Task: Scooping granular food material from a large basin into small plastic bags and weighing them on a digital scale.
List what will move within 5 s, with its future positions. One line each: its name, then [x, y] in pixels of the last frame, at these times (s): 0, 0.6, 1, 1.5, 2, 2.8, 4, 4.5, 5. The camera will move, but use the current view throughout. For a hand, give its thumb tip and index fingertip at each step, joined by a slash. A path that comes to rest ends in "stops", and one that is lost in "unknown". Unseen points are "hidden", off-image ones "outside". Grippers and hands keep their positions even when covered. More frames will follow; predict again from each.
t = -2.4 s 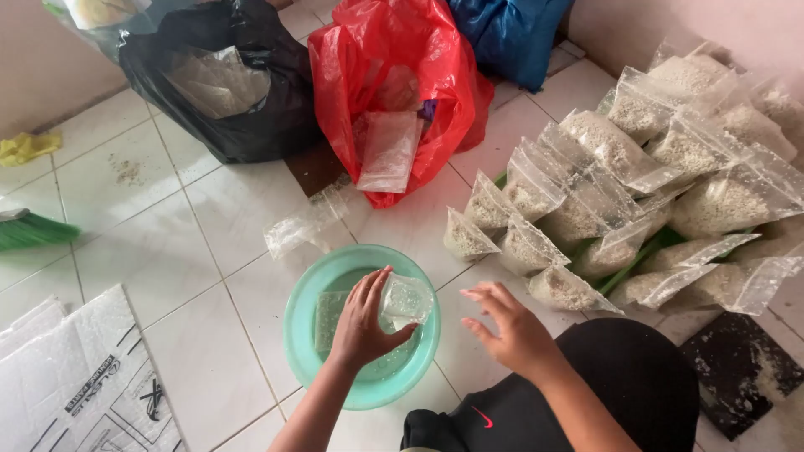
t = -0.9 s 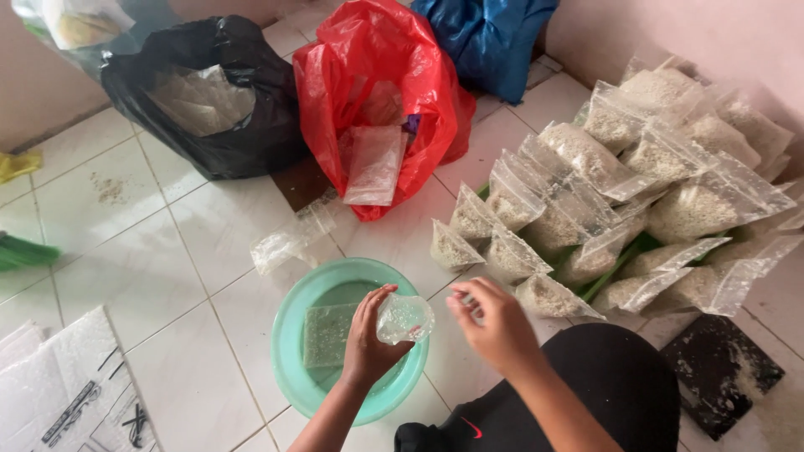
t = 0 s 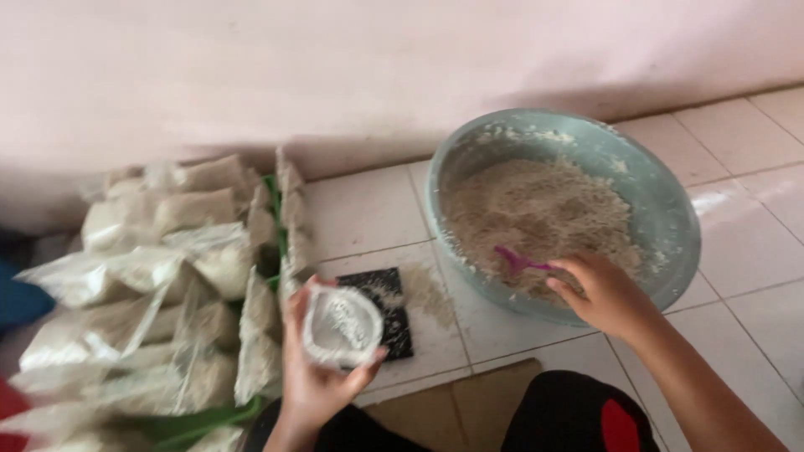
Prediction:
small clear plastic bag: [342, 328] [425, 241] [447, 236] [442, 236] [457, 243] [454, 248] [452, 248] [452, 246] [458, 250]
purple plastic scoop: [519, 261] [525, 259] [542, 237] [536, 262] [545, 233] [466, 236] [522, 242] [545, 252] [541, 224]
left hand: [379, 356]/[313, 285] [449, 264]/[407, 211] [465, 264]/[433, 203] [463, 266]/[428, 204] [469, 270]/[445, 214] [470, 269]/[436, 212] [468, 272]/[443, 217] stops
right hand: [553, 284]/[554, 266] [550, 268]/[545, 272] [573, 244]/[575, 249] [564, 258]/[565, 277] [581, 238]/[575, 242] [505, 239]/[504, 239] [539, 251]/[529, 254] [569, 257]/[564, 259] [577, 225]/[575, 233]

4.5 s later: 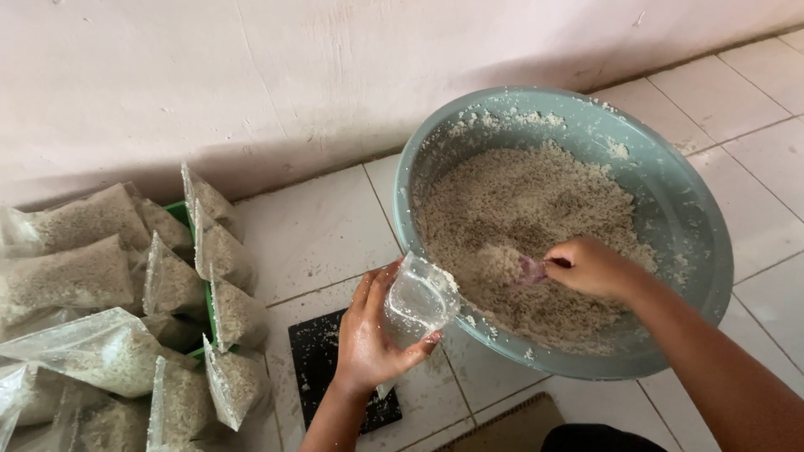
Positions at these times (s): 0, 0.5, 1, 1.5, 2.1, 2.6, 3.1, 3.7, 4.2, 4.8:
purple plastic scoop: [524, 267] [518, 245] [455, 274] [441, 260] [550, 271] [506, 291] [519, 275] [472, 264] [419, 271] [532, 218]
right hand: [552, 272]/[546, 272] [561, 242]/[559, 251] [499, 256]/[521, 272] [507, 252]/[506, 257] [582, 280]/[583, 284] [522, 291]/[532, 302] [552, 278]/[544, 283] [514, 256]/[520, 265] [478, 274]/[490, 283] [573, 230]/[571, 230]

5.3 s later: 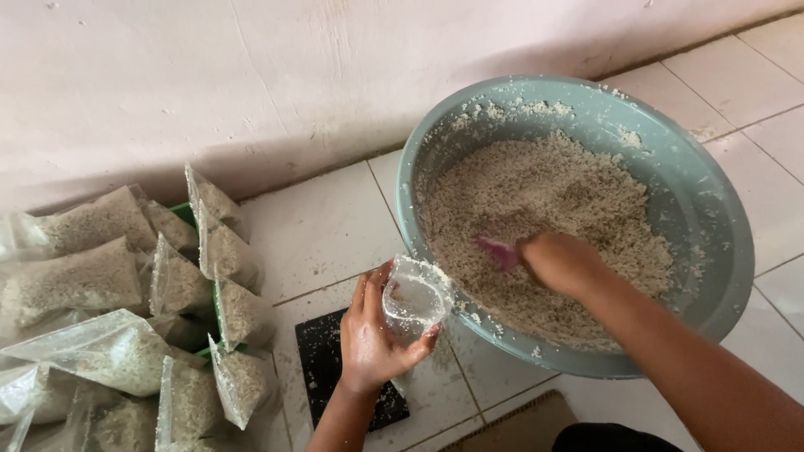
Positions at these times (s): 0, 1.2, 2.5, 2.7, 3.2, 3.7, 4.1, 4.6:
purple plastic scoop: [500, 252] [500, 248] [516, 243] [526, 248] [520, 291] [530, 265] [499, 246] [442, 280]
right hand: [530, 264]/[526, 268] [546, 249]/[543, 254] [559, 241]/[565, 252] [561, 256]/[552, 249] [537, 290]/[550, 300] [564, 268]/[558, 269] [550, 250]/[543, 253] [496, 275]/[500, 279]

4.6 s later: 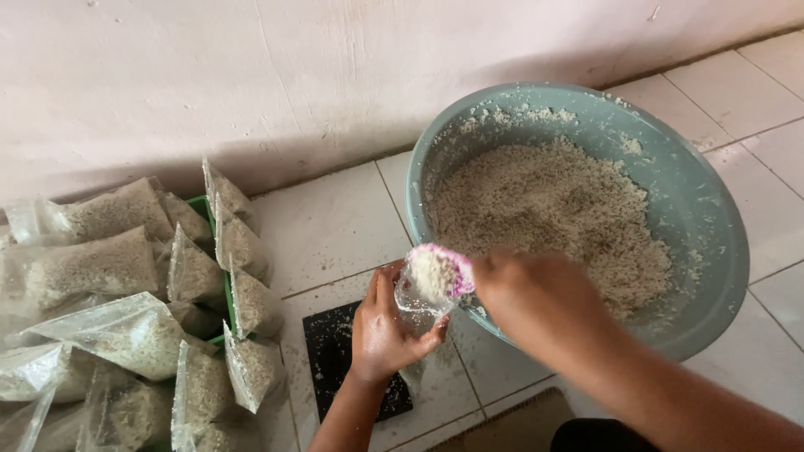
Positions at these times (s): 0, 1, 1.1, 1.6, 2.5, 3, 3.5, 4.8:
small clear plastic bag: [425, 296] [424, 298] [425, 298] [425, 299] [425, 301] [426, 301] [435, 310] [456, 377]
purple plastic scoop: [448, 271] [491, 237] [480, 249] [506, 256] [443, 279] [511, 238] [508, 278] [534, 284]
left hand: [445, 316]/[401, 262] [441, 317]/[398, 264] [441, 317]/[399, 263] [441, 319]/[400, 266] [446, 317]/[401, 262] [443, 312]/[397, 263] [452, 331]/[415, 268] [451, 408]/[438, 421]
right hand: [501, 267]/[505, 272] [525, 242]/[529, 243] [505, 251]/[512, 253] [539, 262]/[538, 271] [502, 281]/[494, 278] [562, 253]/[567, 258] [525, 260]/[528, 249] [485, 373]/[496, 387]

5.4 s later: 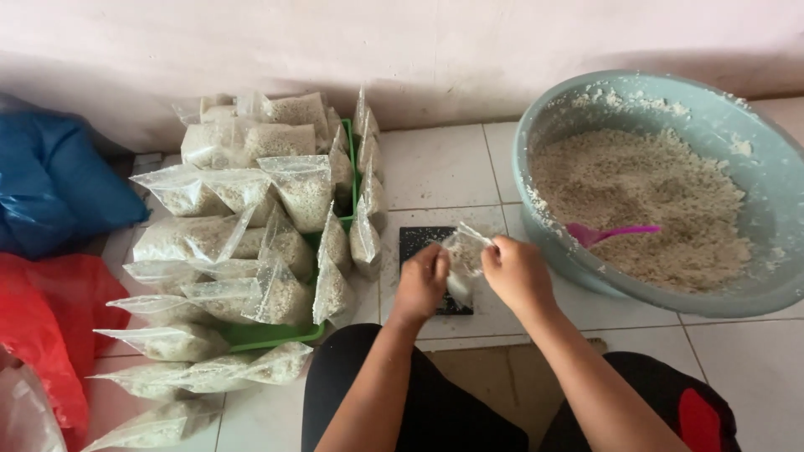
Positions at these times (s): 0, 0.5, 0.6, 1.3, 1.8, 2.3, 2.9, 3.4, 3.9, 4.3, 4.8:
small clear plastic bag: [462, 261] [428, 242] [430, 240] [424, 243] stops
purple plastic scoop: [601, 234] [601, 234] [601, 234] [601, 234] [601, 234] [601, 234] [581, 233] [581, 208] [595, 224] [604, 198] [494, 204]
left hand: [446, 255]/[450, 264] [413, 230]/[408, 248] [413, 230]/[409, 249] [407, 286]/[402, 295] [410, 283]/[402, 286] [476, 313]/[466, 317] [514, 300]/[501, 299] [510, 302]/[497, 301] [511, 303]/[495, 301] [518, 305]/[502, 300] [409, 206]/[400, 210]
right hand: [489, 250]/[497, 267] [443, 232]/[460, 248] [449, 231]/[467, 248] [517, 307]/[524, 301] [507, 312]/[510, 308] [552, 293]/[547, 280] [616, 234]/[623, 237] [617, 220]/[601, 219] [627, 230]/[620, 235] [649, 210]/[643, 218] [535, 219]/[526, 216]

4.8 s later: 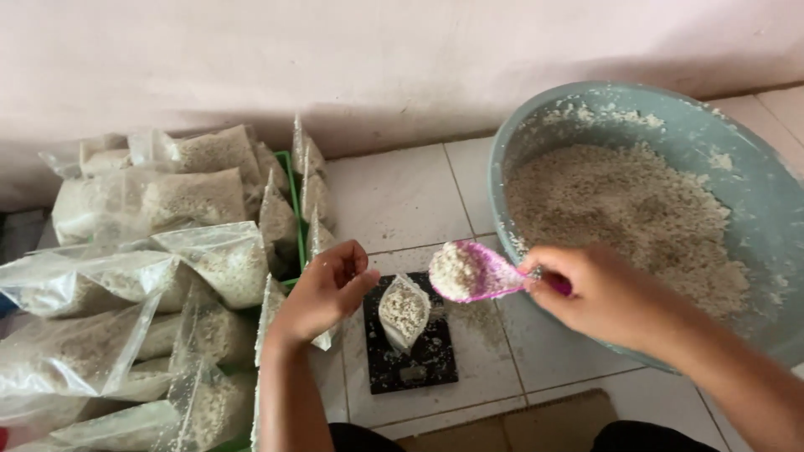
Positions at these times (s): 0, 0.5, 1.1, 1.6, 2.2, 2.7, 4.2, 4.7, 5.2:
purple plastic scoop: [482, 274] [405, 281] [478, 283] [473, 297] [585, 215] [551, 236] [432, 293] stops
left hand: [374, 277]/[362, 284] [378, 303]/[367, 303] [373, 224]/[372, 234] [384, 229]/[375, 231] [509, 346]/[497, 330] [507, 363]/[507, 361] [389, 306]/[394, 250] [399, 277]/[390, 241] [405, 273]/[392, 243]
right hand: [537, 293]/[524, 286] [427, 312]/[435, 326] [521, 327]/[515, 306] [509, 337]/[505, 320] [623, 250]/[623, 234] [577, 250]/[565, 245] [481, 301]/[490, 315] [483, 299]/[489, 308] [480, 299]/[488, 306]

